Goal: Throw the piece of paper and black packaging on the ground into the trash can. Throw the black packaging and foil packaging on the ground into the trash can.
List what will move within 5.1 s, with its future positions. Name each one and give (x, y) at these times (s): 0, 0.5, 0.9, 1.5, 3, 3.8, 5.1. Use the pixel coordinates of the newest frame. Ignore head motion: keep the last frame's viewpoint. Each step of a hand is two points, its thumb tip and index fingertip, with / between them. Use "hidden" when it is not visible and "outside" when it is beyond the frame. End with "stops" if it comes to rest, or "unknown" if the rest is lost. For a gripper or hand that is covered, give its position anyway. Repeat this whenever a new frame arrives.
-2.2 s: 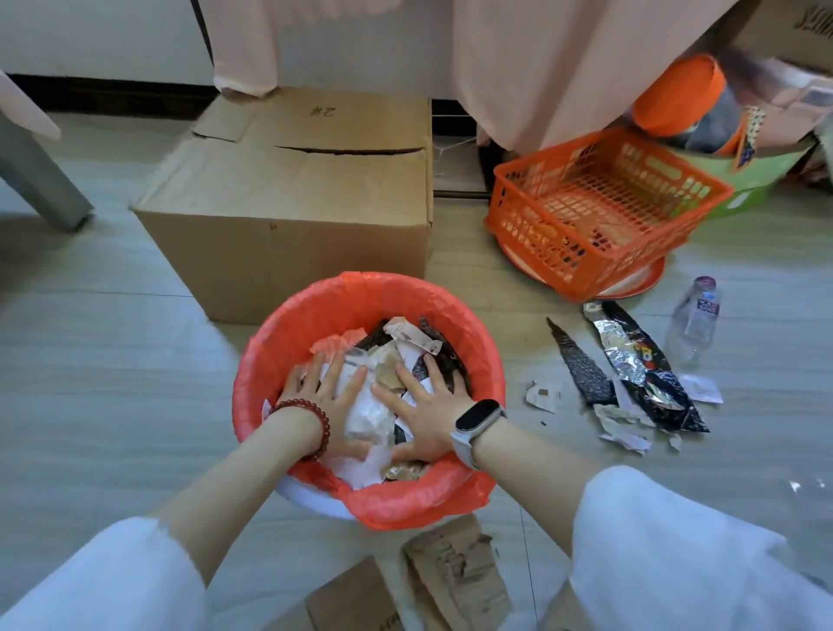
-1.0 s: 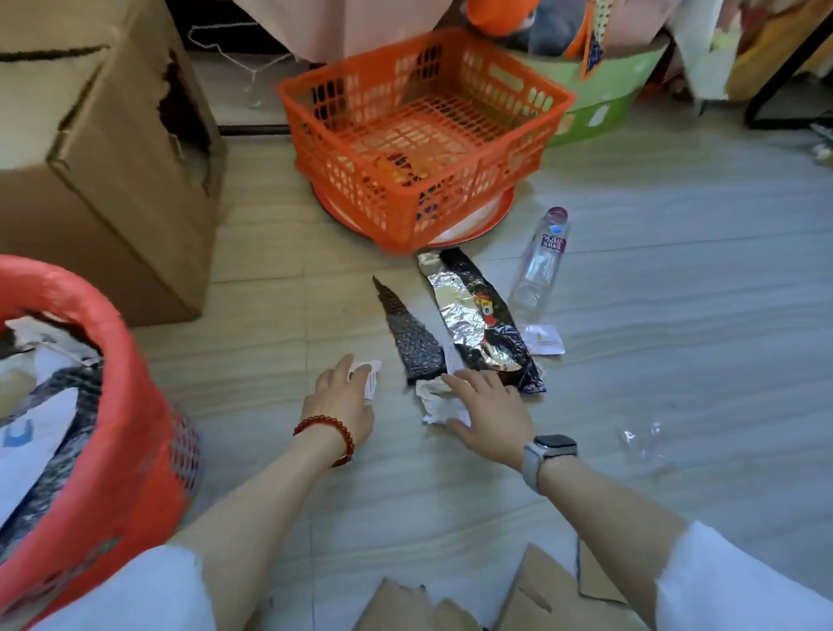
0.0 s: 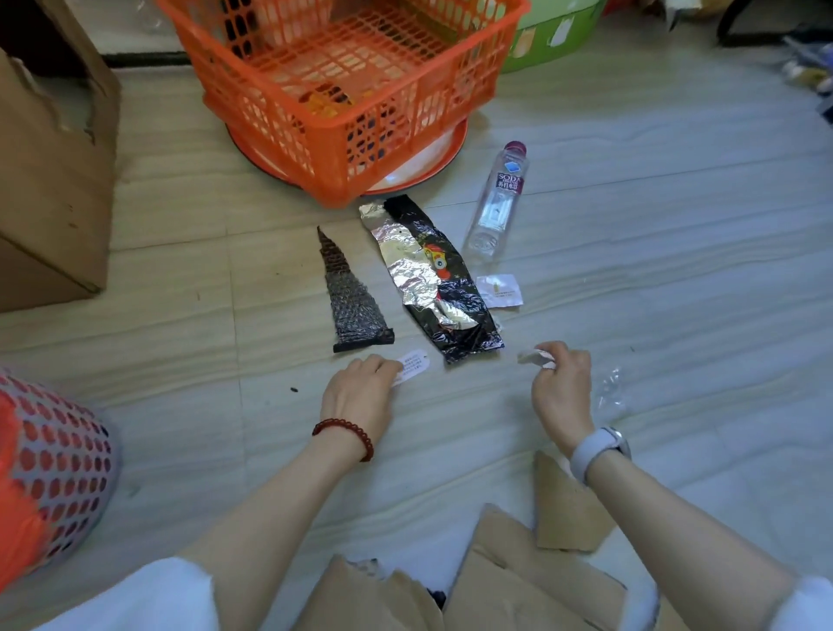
crumpled white paper: (538, 358) (581, 384) (486, 328) outside hidden hidden hidden
white paper tag: (411, 366) (418, 377) (365, 331) outside hidden hidden hidden
clear plastic wrapper: (609, 393) (630, 394) (473, 397) outside hidden hidden hidden
black triangular bubble packaging: (350, 302) (350, 302) (350, 302) (350, 302) (354, 300) (325, 298) (324, 359)
black and silver foil packaging: (429, 277) (429, 277) (429, 277) (429, 277) (410, 288) (377, 355) (340, 395)
white square sachet: (498, 290) (498, 290) (498, 290) (498, 290) (498, 290) (498, 290) (444, 318)
small red and white packet: hidden hidden hidden hidden hidden (478, 317) (427, 347)
left hand: (386, 379)/(399, 352) (410, 385)/(398, 361) (359, 330)/(370, 314) outside (369, 325)/(353, 283) (363, 299)/(335, 273) (337, 355)/(323, 352)
right hand: (560, 368)/(542, 345) (591, 401)/(591, 385) (482, 342)/(474, 326) outside (431, 316)/(416, 273) (356, 325)/(370, 317) (448, 329)/(446, 336)

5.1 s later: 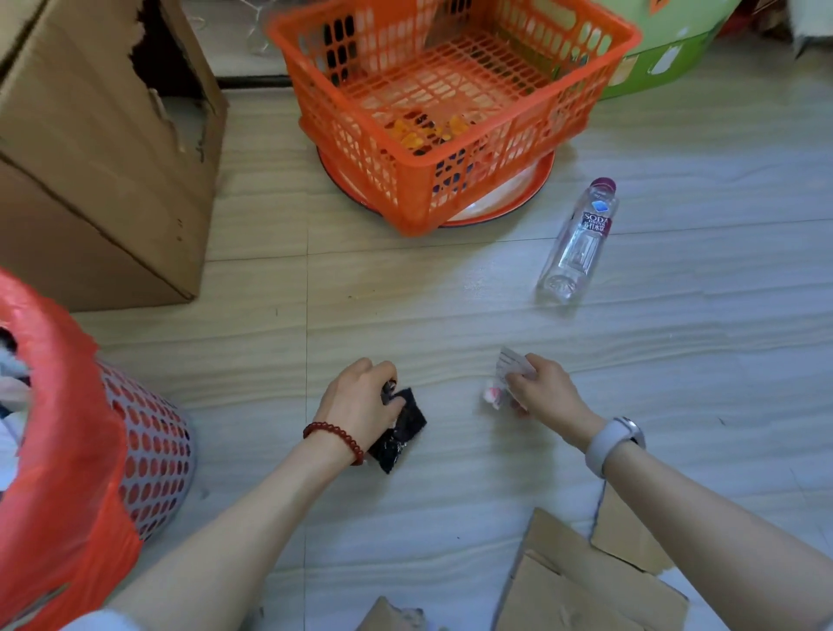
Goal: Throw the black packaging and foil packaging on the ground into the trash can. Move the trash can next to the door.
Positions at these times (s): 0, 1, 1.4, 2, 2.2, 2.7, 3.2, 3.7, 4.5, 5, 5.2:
black triangular bubble packaging: (391, 394) outside hidden hidden hidden hidden hidden outside hidden hidden hidden
black and silver foil packaging: (398, 427) outside outside outside outside outside outside outside hidden hidden hidden
white square sachet: (514, 364) (196, 235) hidden hidden hidden hidden hidden hidden hidden hidden hidden
small red and white packet: (493, 393) (100, 288) hidden hidden hidden hidden hidden hidden hidden hidden hidden
left hand: (402, 390)/(389, 386) outside outside outside outside (54, 508)/outside outside outside unknown
right hand: (515, 374)/(513, 382) (215, 266)/(174, 234) outside outside outside (54, 541)/(76, 410) outside (2, 362)/(3, 259) unknown

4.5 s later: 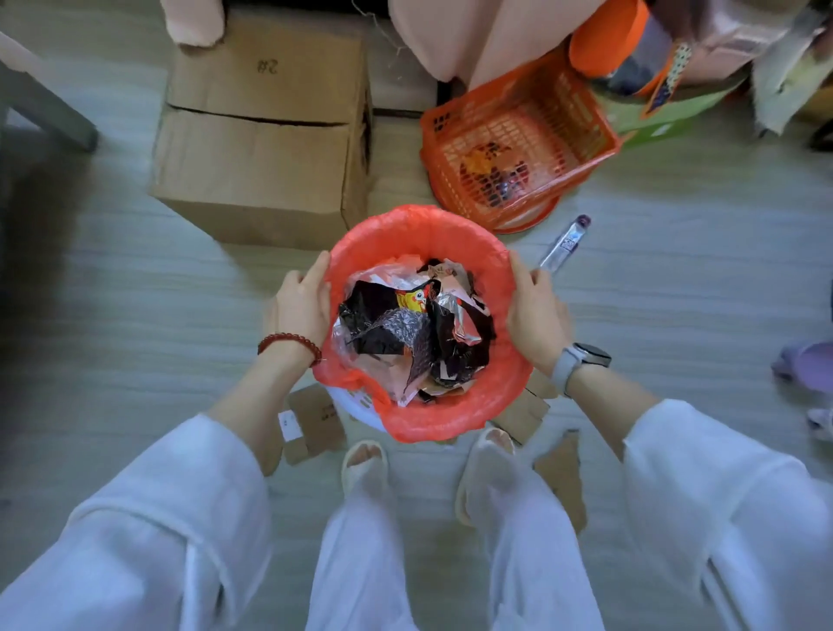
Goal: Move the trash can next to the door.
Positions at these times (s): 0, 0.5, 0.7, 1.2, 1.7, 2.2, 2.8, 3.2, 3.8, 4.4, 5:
white perforated trash can with red liner: (419, 325) (521, 504) (554, 600) (526, 596) (514, 576) (514, 576) (514, 576) (514, 576) (514, 576) (509, 593) (511, 612)
small black wrapper scrap: hidden hidden hidden (464, 422) (464, 422) (464, 422) (464, 422) (448, 412) (551, 539) hidden hidden
thin white paper strip: hidden hidden hidden (458, 460) (458, 460) (457, 444) (456, 428) (441, 420) (562, 518) hidden hidden
large folded torn cardboard piece: hidden hidden hidden (433, 419) (433, 419) (433, 419) (442, 369) (428, 362) stops
left hand: (323, 280)/(326, 249) (426, 408)/(451, 356) (486, 502)/(519, 460) (496, 543)/(520, 518) (452, 518)/(456, 496) (376, 434)/(385, 419) (418, 376)/(423, 362) (395, 387)/(399, 369) (506, 480)/(521, 473) (531, 544)/(549, 533) (548, 549)/(570, 546)
right hand: (520, 298)/(511, 248) (696, 555)/(711, 473) outside/(726, 601) outside/(619, 625) (560, 606)/(572, 578) (430, 465)/(440, 450) (455, 441)/(458, 437) (448, 430)/(448, 419) (550, 528)/(550, 522) outside outside

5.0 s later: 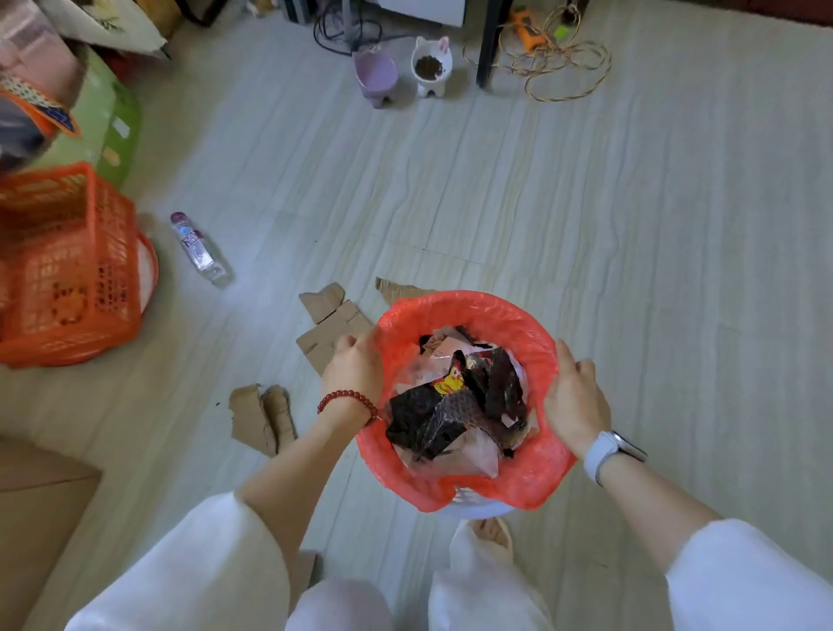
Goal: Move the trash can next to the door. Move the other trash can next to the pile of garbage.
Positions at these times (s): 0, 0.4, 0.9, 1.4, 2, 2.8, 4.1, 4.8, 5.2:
white perforated trash can with red liner: (466, 401) (542, 324) outside outside outside outside outside hidden hidden
left hand: (368, 346)/(379, 320) (355, 199)/(361, 166) outside outside outside outside outside unknown
right hand: (561, 384)/(557, 339) (757, 232)/(716, 173) outside outside outside outside outside unknown

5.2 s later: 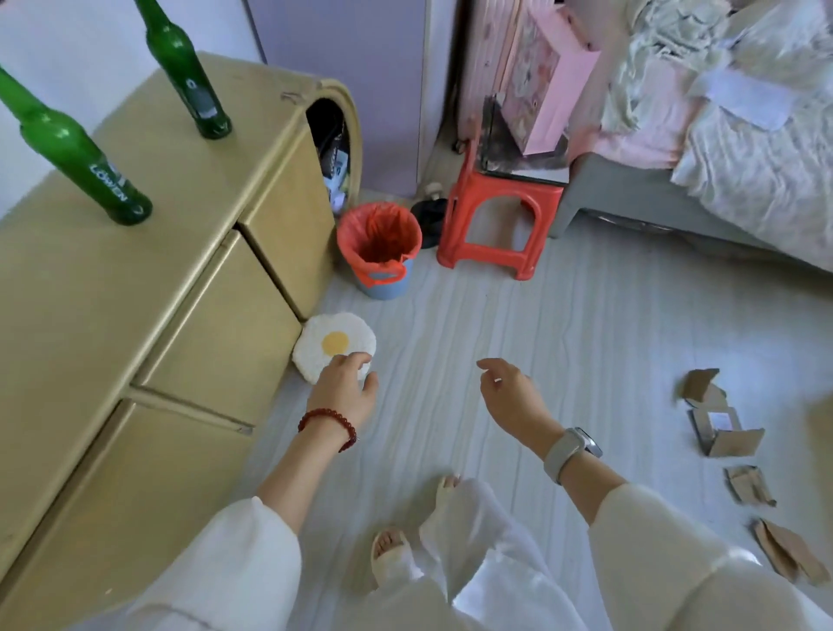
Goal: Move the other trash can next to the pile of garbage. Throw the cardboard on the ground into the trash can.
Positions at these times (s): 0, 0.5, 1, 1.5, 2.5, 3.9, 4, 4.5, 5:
blue trash can with red liner: (380, 247) (380, 247) (378, 247) (388, 250) (608, 282) outside stops
left hand: (370, 375)/(367, 359) (383, 215)/(380, 216) (354, 239)/(347, 237) (353, 225)/(345, 216) (615, 199)/(626, 198) outside outside (826, 410)/(821, 397) (702, 388)/(718, 394)
right hand: (486, 376)/(475, 365) (468, 200)/(458, 203) (421, 224)/(421, 216) (430, 228)/(430, 218) (671, 312)/(684, 316) outside outside outside (739, 450)/(751, 434)

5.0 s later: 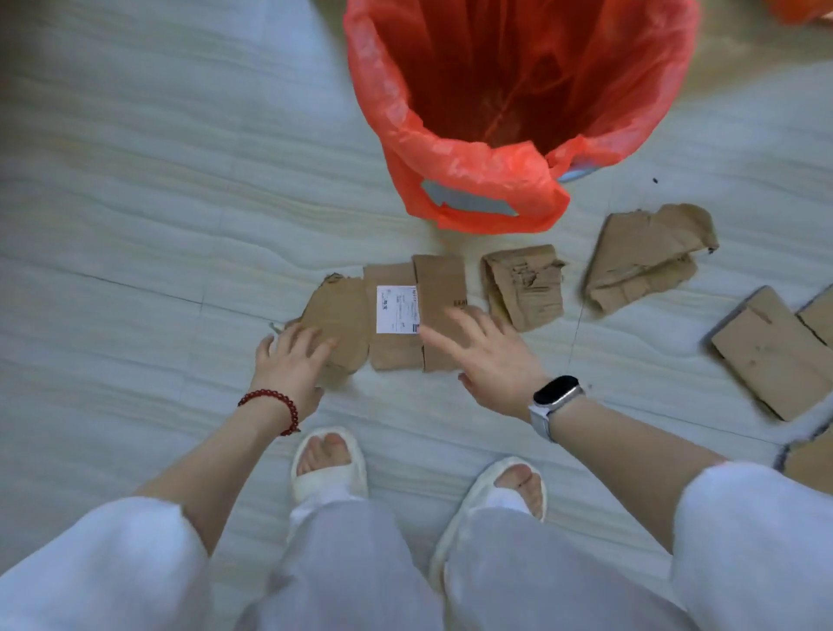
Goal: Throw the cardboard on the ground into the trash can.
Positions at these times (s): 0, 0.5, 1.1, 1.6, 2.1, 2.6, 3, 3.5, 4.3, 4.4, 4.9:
large folded torn cardboard piece: (644, 256) (644, 256) (644, 256) (644, 256) (644, 256) (644, 256) (651, 243) (691, 211) outside (562, 54) (518, 136)
small crumpled cardboard piece: (525, 286) (525, 286) (525, 286) (525, 286) (525, 286) (525, 286) (584, 325) (597, 305) outside (492, 134) (492, 134)
cardboard piece with white label: (415, 311) (437, 316) (780, 316) outside (546, 136) (546, 136) (546, 136) (546, 136) (546, 136) hidden hidden
rounded torn cardboard piece: (333, 321) (355, 322) (570, 203) outside hidden hidden hidden hidden hidden hidden hidden
left hand: (320, 384)/(333, 334) (368, 314)/(380, 306) (678, 99)/(699, 113) outside (505, 5)/outside (634, 280)/(657, 272) (581, 333)/(587, 272) (593, 310)/(612, 253) outside (494, 9)/outside (770, 237)/(795, 215)
right hand: (471, 367)/(430, 322) (465, 335)/(456, 333) (792, 221)/(789, 227) outside (757, 55)/(744, 16) (715, 241)/(700, 224) (642, 283)/(675, 294) (681, 264)/(697, 265) outside outside outside/(832, 233)

